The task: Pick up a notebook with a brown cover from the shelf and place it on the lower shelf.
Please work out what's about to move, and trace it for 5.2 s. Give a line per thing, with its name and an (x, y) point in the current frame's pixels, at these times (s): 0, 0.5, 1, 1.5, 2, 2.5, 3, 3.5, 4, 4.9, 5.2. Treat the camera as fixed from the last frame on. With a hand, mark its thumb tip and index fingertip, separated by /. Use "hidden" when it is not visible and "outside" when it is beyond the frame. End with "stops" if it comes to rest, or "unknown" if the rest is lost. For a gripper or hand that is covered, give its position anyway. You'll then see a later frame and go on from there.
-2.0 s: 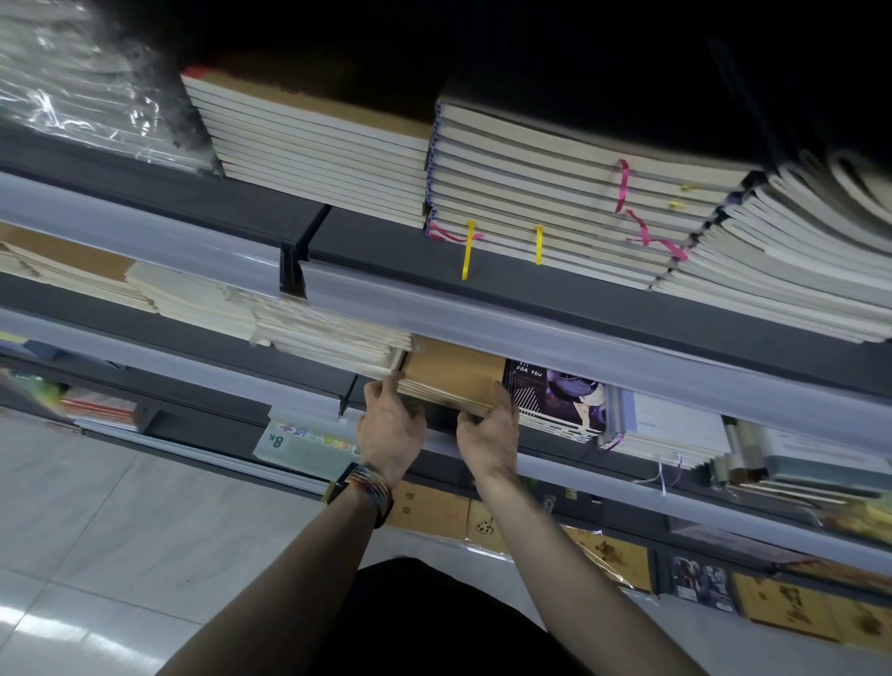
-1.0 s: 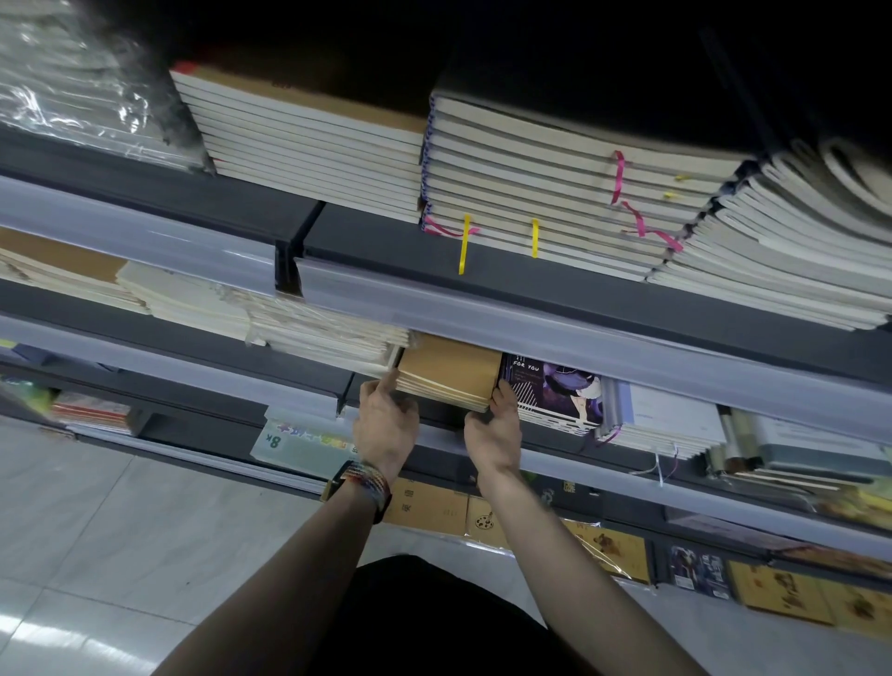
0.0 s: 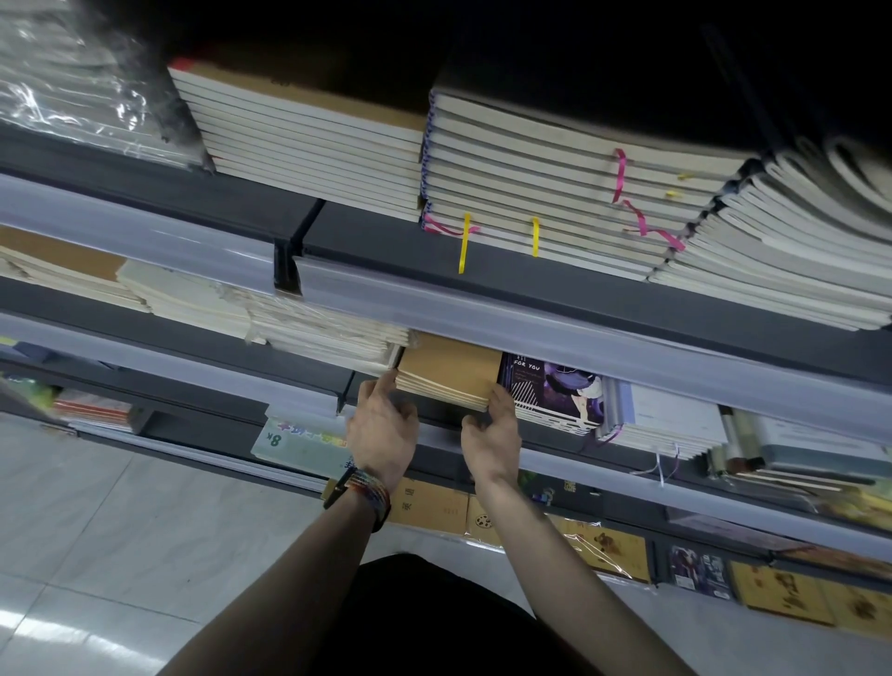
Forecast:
left hand: (402, 406)/(395, 371) (402, 404)/(396, 368) (401, 404)/(395, 372) (399, 402)/(394, 374) (398, 403)/(396, 374) (403, 406)/(396, 387) (402, 404)/(397, 378) (401, 404)/(395, 376) (399, 404)/(393, 372) (418, 403)/(399, 373) (444, 384)/(428, 367)
right hand: (467, 420)/(491, 383) (472, 415)/(497, 380) (470, 419)/(492, 385) (474, 419)/(499, 385) (472, 421)/(497, 384) (472, 427)/(496, 390) (474, 426)/(499, 390) (474, 428)/(499, 394) (474, 417)/(502, 384) (486, 409)/(509, 376) (515, 410)/(515, 378)

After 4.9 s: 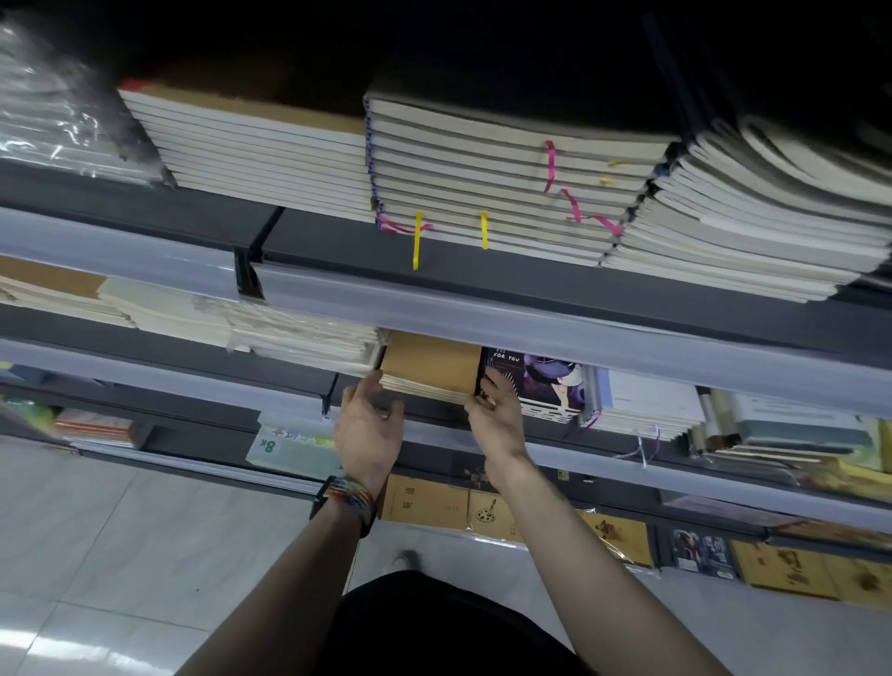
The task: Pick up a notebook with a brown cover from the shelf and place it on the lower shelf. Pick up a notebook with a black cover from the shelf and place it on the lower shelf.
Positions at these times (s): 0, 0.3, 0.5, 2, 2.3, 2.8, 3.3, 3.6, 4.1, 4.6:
black notebook with anime girl cover: hidden hidden (854, 113) (854, 113) (854, 113) (826, 128) (818, 129) (816, 143) (794, 162) (787, 213)
left hand: (399, 400)/(380, 372) (420, 379)/(404, 364) (444, 376)/(426, 357) outside/(890, 275) outside outside outside outside outside outside
right hand: (464, 402)/(486, 368) (491, 400)/(490, 370) (516, 395)/(512, 368) outside outside outside outside outside outside outside

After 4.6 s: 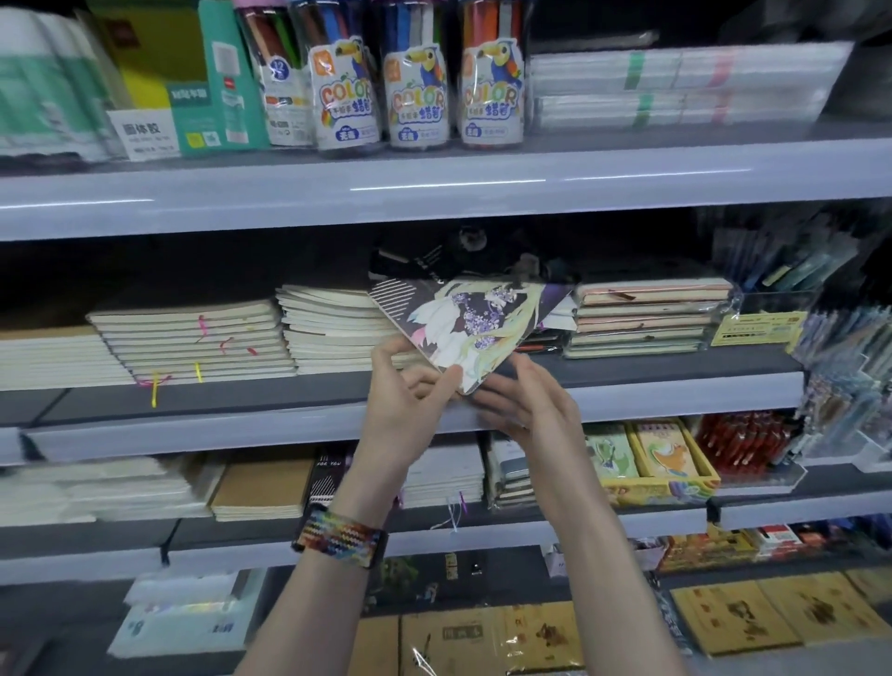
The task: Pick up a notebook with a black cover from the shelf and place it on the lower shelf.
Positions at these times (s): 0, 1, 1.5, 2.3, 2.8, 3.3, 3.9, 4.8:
black notebook with anime girl cover: (471, 309) (484, 380) (443, 412) (344, 498) (302, 543) (308, 510) (328, 480) (342, 477)
left hand: (458, 370)/(420, 346) (425, 382)/(421, 372) (414, 410)/(411, 409) (318, 497)/(314, 490) (279, 551)/(276, 544) (285, 509)/(279, 511) (295, 474)/(299, 468) (306, 485)/(314, 478)
right hand: (518, 360)/(498, 354) (506, 386)/(511, 370) (466, 410)/(471, 387) (362, 490)/(365, 466) (322, 538)/(329, 519) (304, 481)/(348, 467) (353, 461)/(357, 455) (367, 498)/(360, 470)

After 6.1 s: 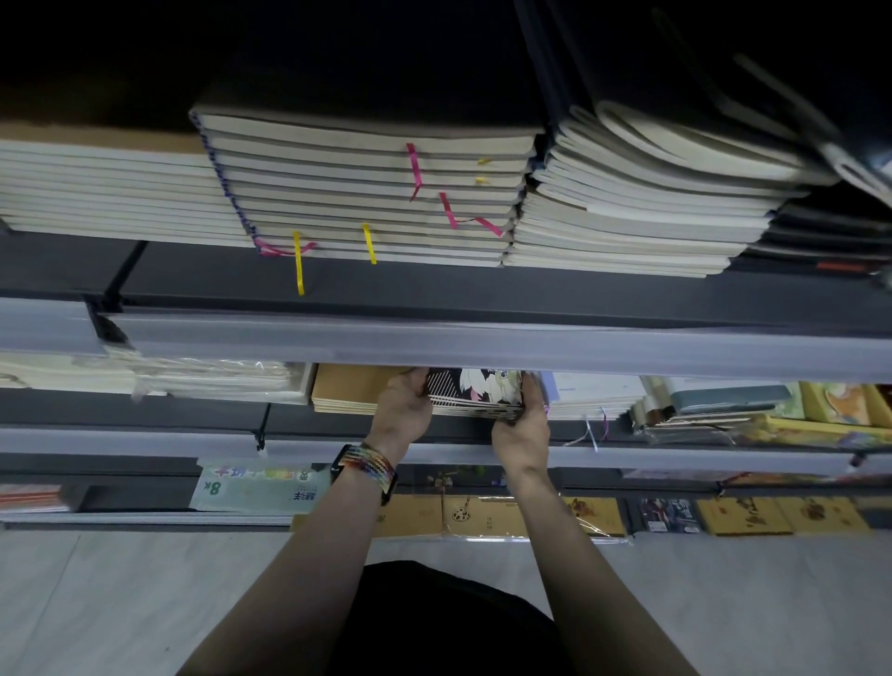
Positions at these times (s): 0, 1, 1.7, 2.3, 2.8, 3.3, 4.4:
left hand: (418, 400)/(433, 375) (413, 415)/(427, 380) (419, 417)/(432, 380) (418, 416)/(420, 385) stops
right hand: (496, 431)/(519, 377) (499, 439)/(525, 388) (506, 438)/(514, 396) stops

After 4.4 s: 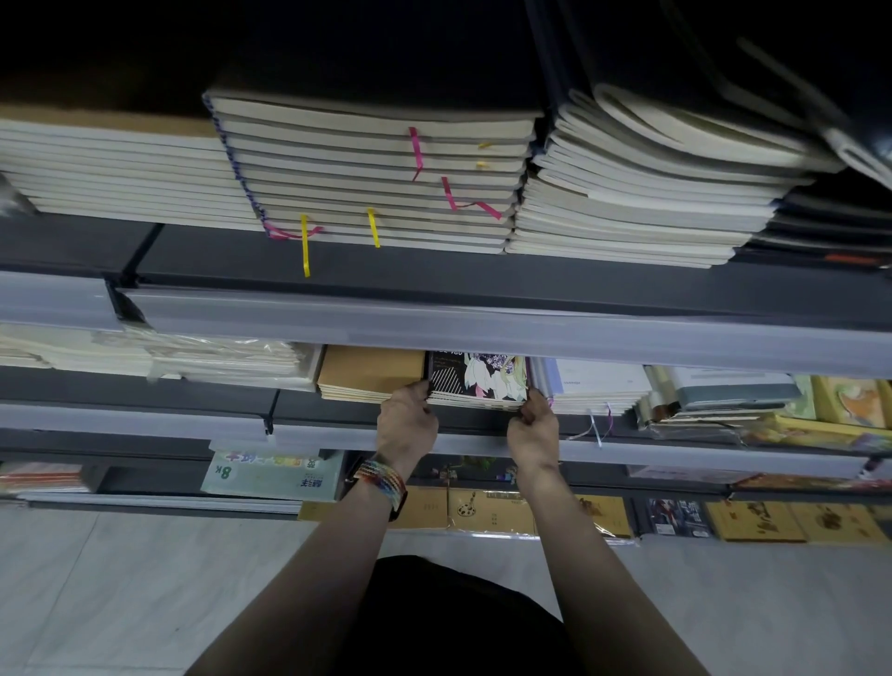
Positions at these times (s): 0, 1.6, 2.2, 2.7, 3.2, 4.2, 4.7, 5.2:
left hand: (420, 406)/(428, 380) (424, 412)/(435, 392) (430, 412)/(427, 383) (422, 427)/(435, 410) (423, 421)/(435, 407) (427, 416)/(427, 397) stops
right hand: (514, 430)/(525, 392) (503, 420)/(498, 389) unknown

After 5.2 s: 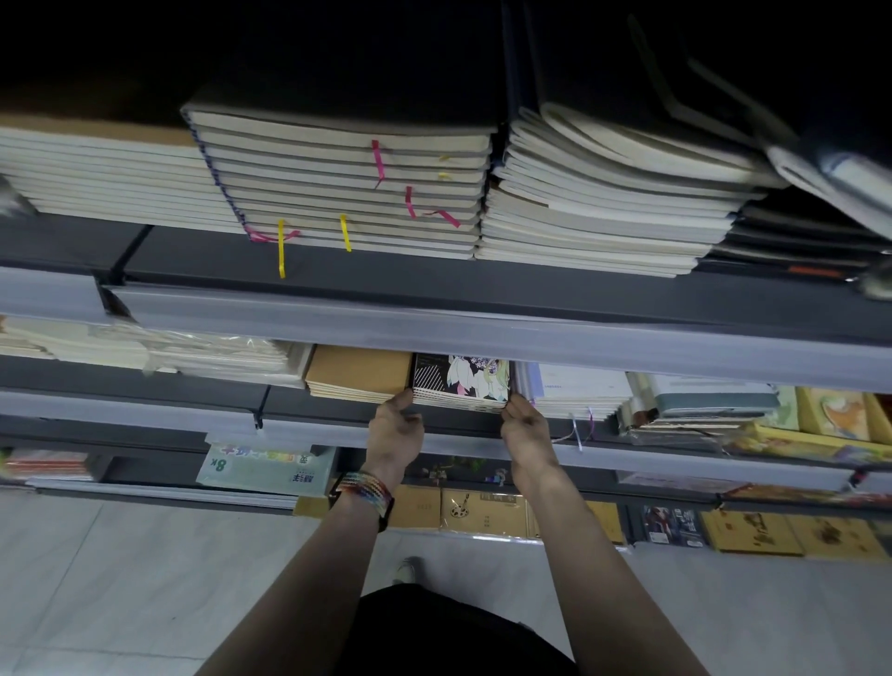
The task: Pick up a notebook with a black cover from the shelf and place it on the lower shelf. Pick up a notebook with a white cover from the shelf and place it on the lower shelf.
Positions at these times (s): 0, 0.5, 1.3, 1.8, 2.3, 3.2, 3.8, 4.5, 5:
black notebook with anime girl cover: (461, 378) (482, 382) stops
white notebook with pale blue spine: (836, 160) (836, 160) (836, 160) (836, 160) (836, 160) (821, 171) (812, 174) (788, 236) (769, 286)
left hand: (416, 418)/(410, 394) (421, 417)/(415, 401) (546, 413)/(528, 381) (680, 388)/(661, 348) (833, 277)/(823, 231) outside/(797, 145) (847, 148)/(840, 188) (783, 277)/(767, 333) (774, 307)/(779, 299)
right hand: (506, 441)/(513, 402) (495, 429)/(511, 404) (619, 412)/(608, 386) (774, 399)/(761, 377) outside outside outside outside outside

